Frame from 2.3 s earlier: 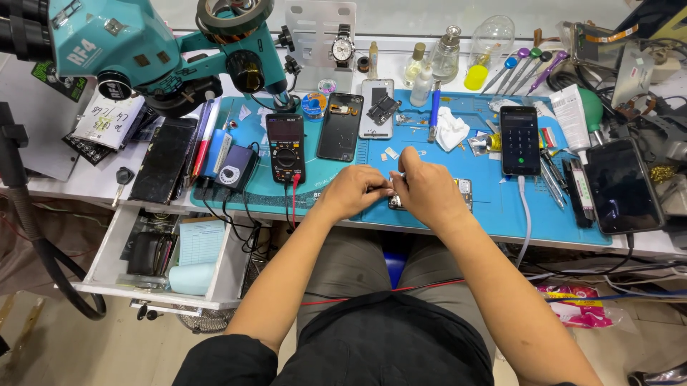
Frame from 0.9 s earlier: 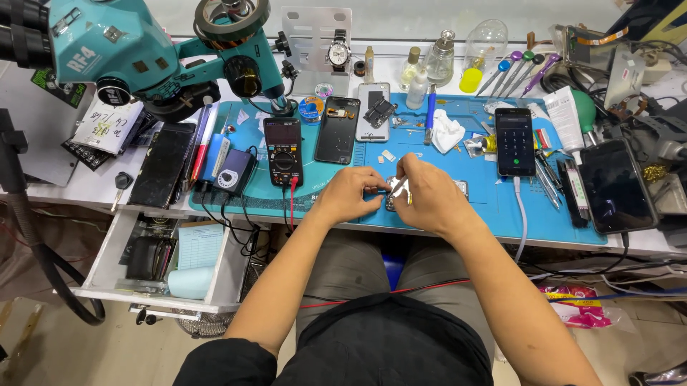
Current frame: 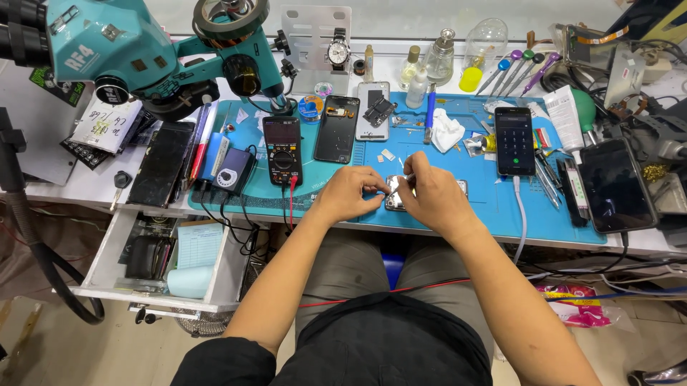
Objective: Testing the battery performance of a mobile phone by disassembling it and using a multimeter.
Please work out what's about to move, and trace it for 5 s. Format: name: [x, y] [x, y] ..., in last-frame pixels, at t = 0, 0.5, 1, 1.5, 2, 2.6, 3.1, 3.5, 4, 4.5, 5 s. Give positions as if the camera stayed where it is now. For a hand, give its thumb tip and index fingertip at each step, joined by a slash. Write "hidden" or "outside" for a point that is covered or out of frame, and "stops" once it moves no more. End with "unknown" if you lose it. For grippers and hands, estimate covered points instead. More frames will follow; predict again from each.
silver screwdriver with red cap: [405, 180] [400, 182] [401, 181] [405, 180] [453, 185] [449, 186] [450, 186] [429, 192] [410, 194] [408, 192] hidden
left hand: [383, 197]/[388, 192] [383, 198]/[388, 195] [382, 199]/[386, 194] [384, 199]/[388, 194] [381, 196]/[381, 194] [381, 193]/[379, 192] [335, 142]/[334, 148] [373, 203]/[388, 182] [381, 212]/[384, 186] [381, 213]/[380, 195] [383, 213]/[379, 195]
right hand: [402, 180]/[408, 173] [397, 185]/[402, 177] [390, 189]/[401, 178] [405, 181]/[410, 173] [452, 181]/[470, 179] [451, 180]/[468, 181] [450, 181]/[467, 183] [423, 189]/[439, 187] [405, 194]/[412, 191] [404, 191]/[409, 187] [388, 193]/[391, 191]

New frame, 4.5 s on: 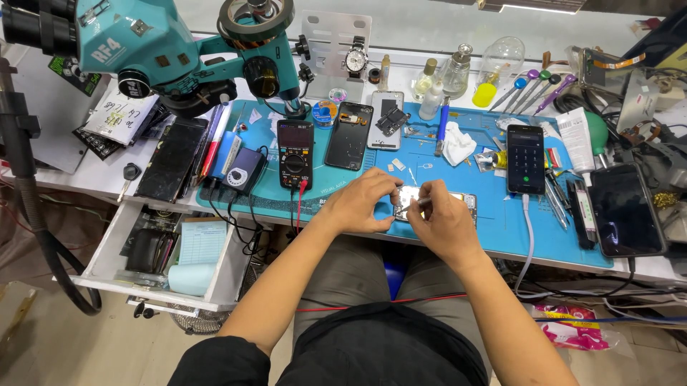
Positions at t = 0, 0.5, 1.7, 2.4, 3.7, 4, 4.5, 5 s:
opened smartphone with exposed internals: [434, 206] [434, 206] [434, 206] [434, 206] [434, 206] [439, 208] [438, 212] [428, 188]
silver screwdriver with red cap: [419, 203] hidden [406, 210] [407, 196] [499, 197] stops
phone motherboard cover plate: [406, 202] [406, 202] [406, 202] [406, 202] [406, 202] [409, 203] [411, 205] [429, 158]
white phone battery with yellow edges: [437, 209] [437, 209] [437, 209] [437, 209] [437, 209] [443, 208] [445, 213] [426, 192]
left hand: [390, 222]/[390, 204] [392, 222]/[389, 205] [394, 220]/[389, 211] [392, 220]/[392, 211] [411, 232]/[418, 174] [404, 222]/[415, 165] [399, 224]/[411, 161] [426, 183]/[407, 152]
right hand: [415, 202]/[420, 199] [398, 203]/[402, 201] [398, 211]/[404, 200] [408, 201]/[412, 194] [503, 203]/[507, 208] [464, 218]/[473, 194] [454, 226]/[456, 196] [433, 203]/[447, 195]

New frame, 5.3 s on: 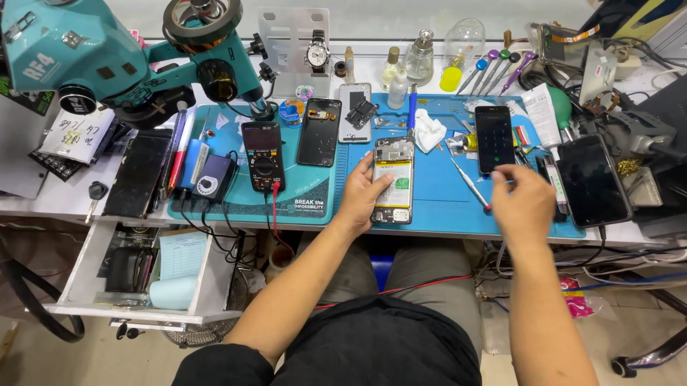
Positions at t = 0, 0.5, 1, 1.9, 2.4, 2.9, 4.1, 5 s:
opened smartphone with exposed internals: [393, 180] [401, 194] [399, 195] [397, 193] [398, 193] [399, 194] stops
flat metal pry tool with white label: [557, 182] [553, 179] [552, 179] [461, 164] [461, 164] [462, 167] [451, 164] [426, 170]
phone motherboard cover plate: [394, 150] [406, 164] [402, 164] stops
white phone battery with yellow edges: [393, 184] [399, 200] [398, 201] [396, 200] [398, 200] stops
left hand: [393, 177]/[380, 151] [403, 190]/[389, 163] [404, 190]/[393, 167] [405, 178]/[389, 159] [406, 179]/[392, 158] [406, 180]/[391, 158] [407, 180]/[393, 156] [408, 185]/[395, 163]
right hand: [498, 173]/[497, 172] [559, 203]/[564, 192] [567, 207]/[565, 203] [435, 165]/[442, 162] [433, 167]/[441, 164] [434, 170]/[441, 167] [432, 172]/[439, 167] [420, 176]/[421, 163]

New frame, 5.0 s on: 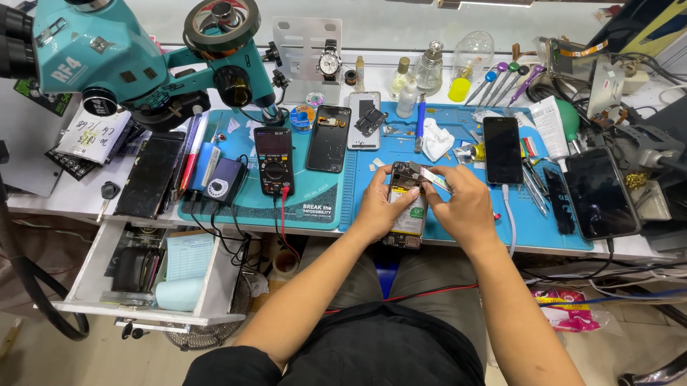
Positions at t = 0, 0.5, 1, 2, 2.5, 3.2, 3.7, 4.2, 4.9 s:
flat metal pry tool with white label: [435, 179] [372, 135] [373, 127] [540, 198] stops
phone motherboard cover plate: [407, 175] [360, 132] [334, 128] stops
left hand: [416, 193]/[403, 171] [422, 201]/[397, 169] [415, 198]/[398, 164] [420, 199]/[419, 179] [419, 197]/[416, 177] [421, 199]/[420, 178] [422, 199]/[421, 179] [422, 200]/[421, 179] [415, 192]/[411, 170]
right hand: [428, 184]/[430, 172] [383, 142]/[382, 135] [372, 133]/[379, 118] [432, 190]/[432, 169] [435, 190]/[441, 166] [436, 193]/[431, 162] [432, 191]/[430, 164] [435, 191]/[427, 158] [435, 186]/[436, 156]

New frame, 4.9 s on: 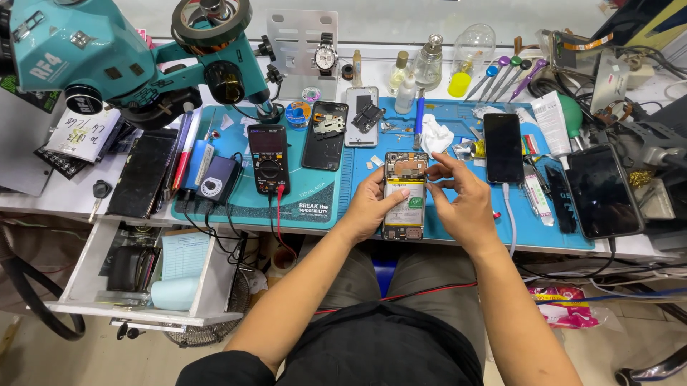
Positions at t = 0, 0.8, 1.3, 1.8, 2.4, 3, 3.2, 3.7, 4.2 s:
opened smartphone with exposed internals: [405, 196] [393, 182] [394, 178] [394, 181] [393, 190] [392, 190] [390, 189] [381, 184] [379, 185]
white phone battery with yellow edges: [405, 203] [396, 187] [396, 184] [396, 186] [393, 195] [391, 198] [390, 194] [383, 190] [381, 191]
left hand: [411, 191]/[407, 168] [404, 185]/[391, 168] [396, 181]/[395, 168] [399, 183]/[398, 166] [382, 178]/[391, 162] [378, 171]/[397, 167] [378, 167]/[397, 165] [368, 165]/[402, 171] [343, 165]/[400, 159]
right hand: [431, 185]/[433, 154] [417, 194]/[416, 175] [406, 182]/[425, 154] [411, 181]/[421, 161] [408, 196]/[401, 174] [414, 197]/[406, 196] [417, 197]/[407, 201] [396, 187]/[406, 181] [402, 188]/[402, 191]

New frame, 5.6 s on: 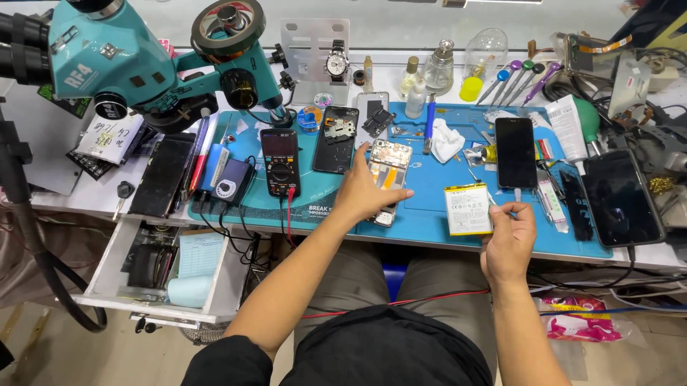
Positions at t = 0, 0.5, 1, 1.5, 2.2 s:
opened smartphone with exposed internals: [386, 182] [347, 136] [341, 136] [327, 137] [327, 137]
white phone battery with yellow edges: [468, 209] [465, 211] [456, 210] [443, 204] [410, 220]
left hand: [408, 195]/[362, 143] [353, 151]/[326, 104] [352, 151]/[332, 113] [362, 146]/[344, 108] [408, 216]/[388, 227]
right hand: [494, 207]/[502, 211] [491, 206]/[500, 212] [485, 205]/[493, 210] [472, 199]/[480, 205] [427, 222]/[424, 213]

